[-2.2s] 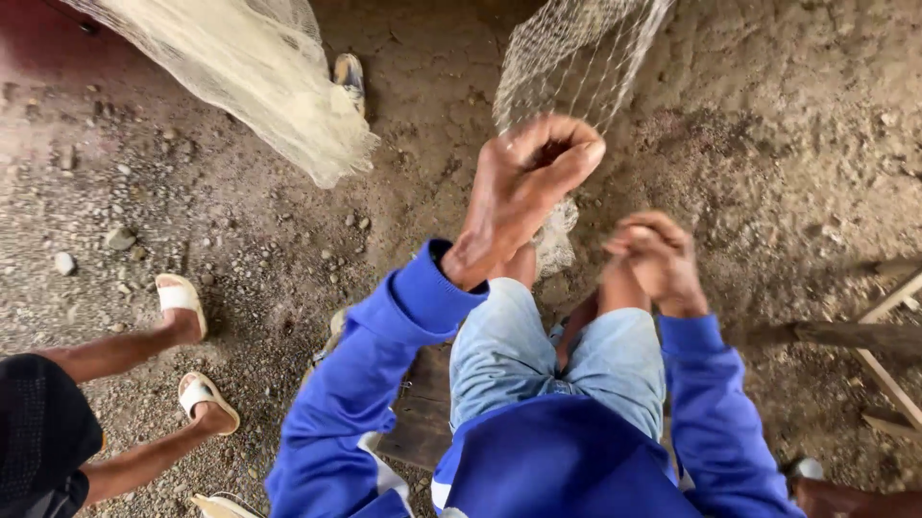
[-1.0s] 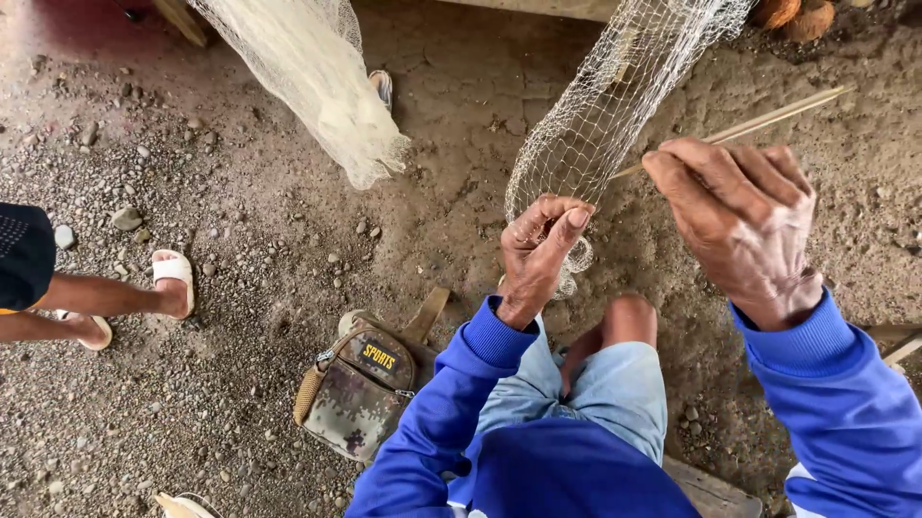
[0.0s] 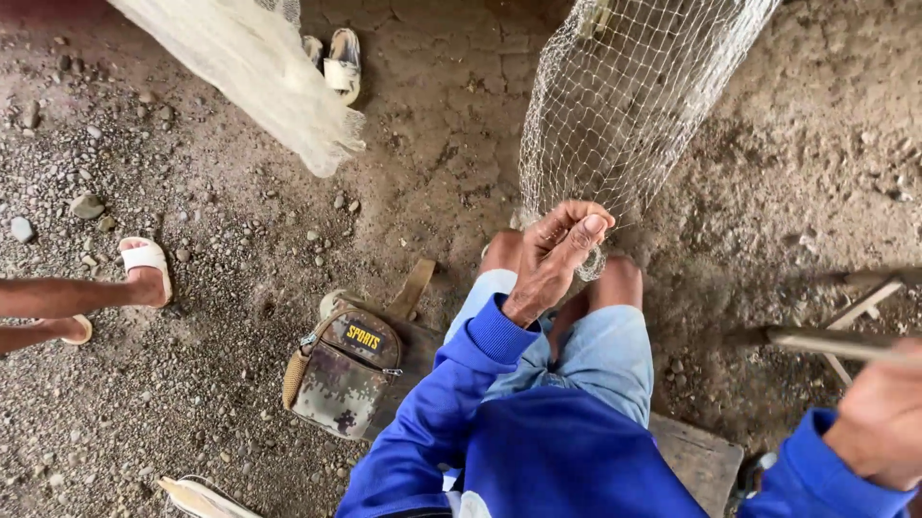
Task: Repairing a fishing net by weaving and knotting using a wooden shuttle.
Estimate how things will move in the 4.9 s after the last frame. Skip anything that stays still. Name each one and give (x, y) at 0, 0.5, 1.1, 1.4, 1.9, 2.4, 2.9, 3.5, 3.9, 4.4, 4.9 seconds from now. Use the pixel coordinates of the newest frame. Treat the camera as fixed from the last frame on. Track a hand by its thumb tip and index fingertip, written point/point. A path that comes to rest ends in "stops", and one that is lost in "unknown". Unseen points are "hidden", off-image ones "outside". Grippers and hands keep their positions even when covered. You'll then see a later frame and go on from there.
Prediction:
white open-mesh fishing net: (622, 108) (654, 141) (647, 152) (630, 145) (619, 142) (610, 139) (610, 123) (613, 122) (623, 123) (610, 118) (607, 124)
wooden netting shuttle: (850, 347) (825, 454) (741, 464) (692, 470) (588, 483) (522, 441) (580, 332) (638, 222) (640, 210) (622, 406) (619, 402)
left hand: (598, 223)/(606, 224) (621, 244)/(631, 248) (625, 257)/(632, 247) (587, 250)/(612, 246) (611, 267)/(610, 252) (549, 243)/(571, 243) (608, 238)/(602, 237) (608, 241)/(604, 234) (617, 238)/(615, 235) (610, 232)/(606, 224) (597, 239)/(600, 223)
right hand: (921, 341)/(875, 394) outside/(897, 510) (661, 415)/(639, 399) (676, 403)/(663, 371) (563, 428)/(534, 442) (487, 374)/(464, 397) (717, 212)/(714, 188) (643, 225)/(649, 215) (629, 241)/(640, 217) (644, 426)/(643, 436) (618, 366)/(605, 361)

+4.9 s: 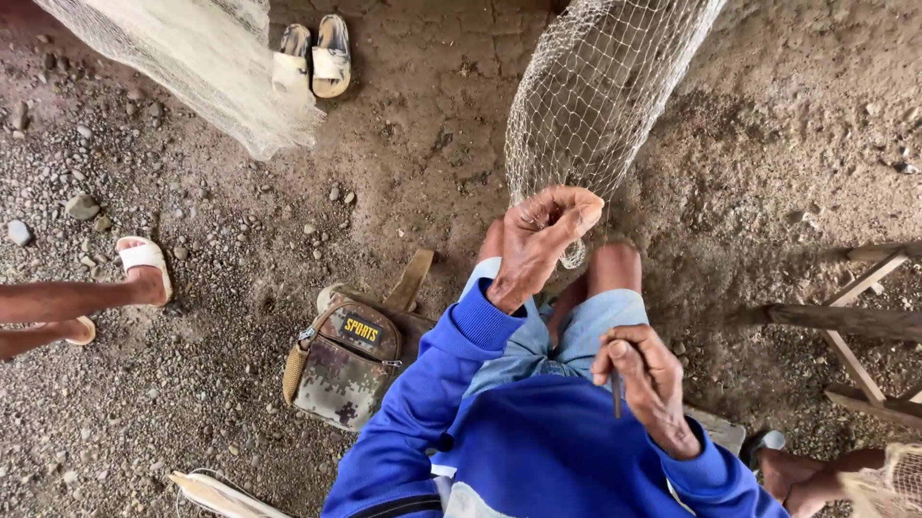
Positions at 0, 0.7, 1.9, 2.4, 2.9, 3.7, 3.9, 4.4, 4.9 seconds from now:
white open-mesh fishing net: (598, 98) (632, 132) (612, 119) (607, 106) (601, 94) (623, 92) (626, 92) (618, 90) (601, 84)
wooden netting shuttle: (617, 386) hidden hidden hidden hidden (635, 189) (622, 197) (610, 179) (663, 386)
left hand: (590, 220)/(594, 203) (615, 244)/(613, 240) (599, 239)/(602, 228) (585, 242)/(580, 220) (597, 220)/(593, 221) (608, 228)/(604, 225) (609, 232)/(605, 220) (608, 227)/(602, 219) (592, 225)/(578, 218)
right hand: (615, 349)/(603, 345) (589, 350)/(577, 325) (680, 366)/(669, 334) (536, 406)/(513, 362) (694, 175)/(701, 158) (623, 226)/(624, 223) (613, 235)/(618, 209) (637, 245)/(640, 239) (721, 446)/(708, 410)

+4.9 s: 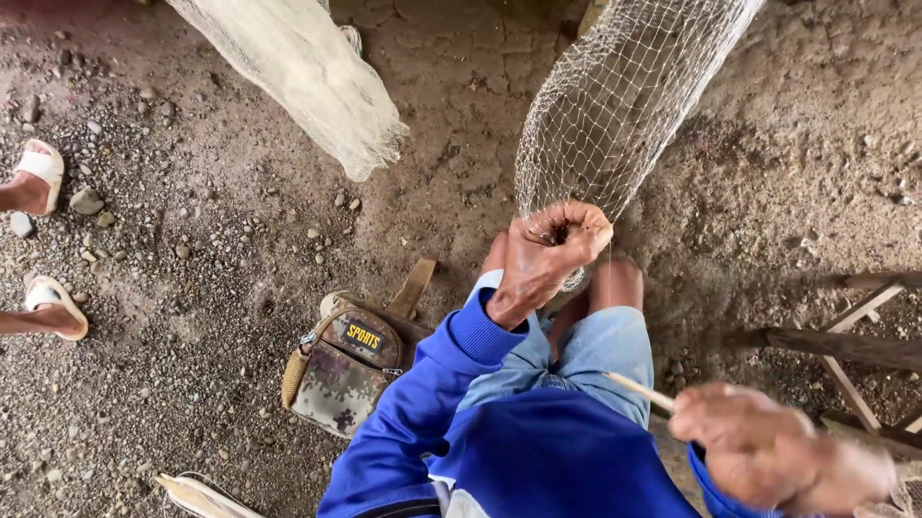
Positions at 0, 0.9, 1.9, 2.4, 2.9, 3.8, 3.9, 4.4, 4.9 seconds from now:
white open-mesh fishing net: (617, 108) (618, 124) (629, 133) (627, 132) (630, 121) (627, 129) stops
wooden netting shuttle: (670, 403) (902, 269) (619, 303) (804, 206) (730, 235) (633, 273) (628, 277) (698, 274) (790, 269)
left hand: (603, 242)/(590, 235) (588, 237)/(598, 237) (610, 250)/(618, 239) (604, 260)/(608, 246) (600, 254)/(607, 239) (594, 246)/(611, 244) (602, 245)/(618, 245) (602, 258)/(608, 243) (599, 261)/(603, 253)
right hand: (727, 465)/(715, 429) outside (624, 289)/(630, 278) (882, 236)/(831, 255) unknown

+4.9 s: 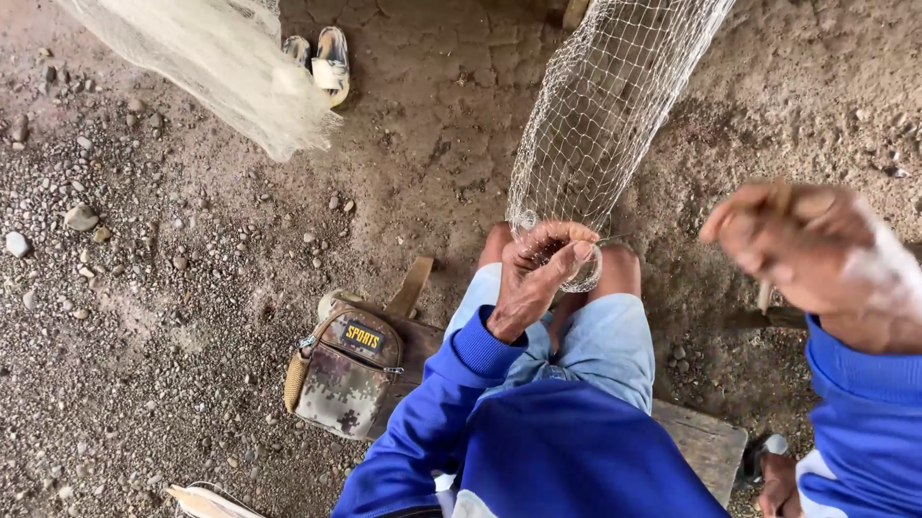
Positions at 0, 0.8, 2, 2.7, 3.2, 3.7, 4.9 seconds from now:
white open-mesh fishing net: (605, 115) (607, 117) (608, 127) (580, 109) (601, 96) (606, 100) (608, 104)
wooden netting shuttle: (774, 245) (715, 171) (727, 209) (763, 224) (681, 237) (607, 249) (615, 232)
left hand: (585, 248)/(590, 239) (589, 251)/(592, 235) (587, 251)/(590, 246) (565, 228)/(567, 222) (600, 244)/(582, 234) (574, 230)/(583, 241) (580, 221)/(590, 233)
right hand: (742, 244)/(720, 260) (690, 131)/(669, 142) (705, 175)/(684, 180) (745, 200)/(730, 212) (545, 376)/(545, 304) (623, 297)/(615, 255) (615, 235)/(613, 228)

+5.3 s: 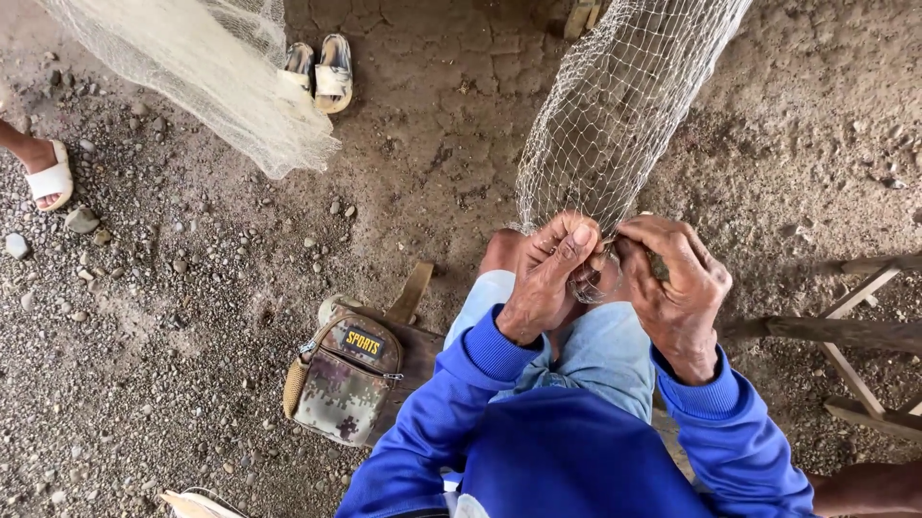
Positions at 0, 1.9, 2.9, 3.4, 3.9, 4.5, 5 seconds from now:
white open-mesh fishing net: (617, 115) (567, 101) (549, 85) (568, 91) (566, 86) (618, 122) (611, 122)
wooden netting shuttle: (614, 239) (853, 274) (697, 133) (680, 116) (833, 209) (650, 404) (663, 428)
left hand: (586, 229)/(597, 240) (570, 224)/(571, 208) (529, 222)/(533, 218) (531, 216)/(539, 215) (530, 218)/(537, 219) (576, 247)/(581, 245) (598, 255)/(598, 239)
right hand: (624, 236)/(623, 225) (915, 217)/(853, 252) (628, 150)/(616, 153) (640, 174)/(608, 182) (902, 213)/(887, 286) (674, 388)/(661, 375) (687, 411)/(669, 400)

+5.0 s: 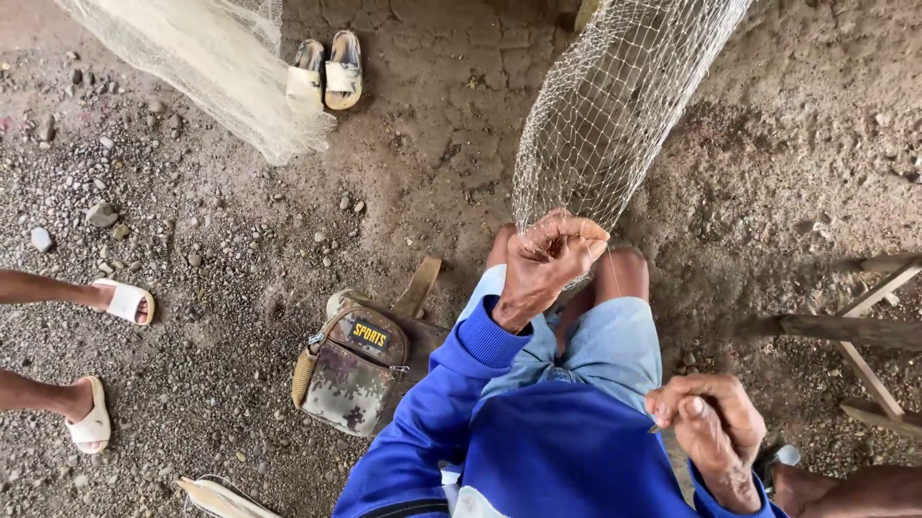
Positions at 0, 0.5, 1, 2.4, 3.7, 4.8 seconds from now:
white open-mesh fishing net: (612, 115) (600, 112) (596, 100) (595, 87) (603, 99) (605, 90)
wooden netting shuttle: (663, 423) (514, 432) hidden (618, 209) (702, 185) hidden
left hand: (599, 249)/(599, 233) (604, 254)/(593, 238) (580, 232)/(573, 240) (592, 220)/(584, 219) (568, 215)/(575, 216) (534, 222)/(537, 217)
right hand: (687, 407)/(669, 395) (528, 440)/(501, 421) (456, 401)/(417, 378) (635, 220)/(632, 208) (650, 227)/(651, 225) (528, 408)/(518, 400)

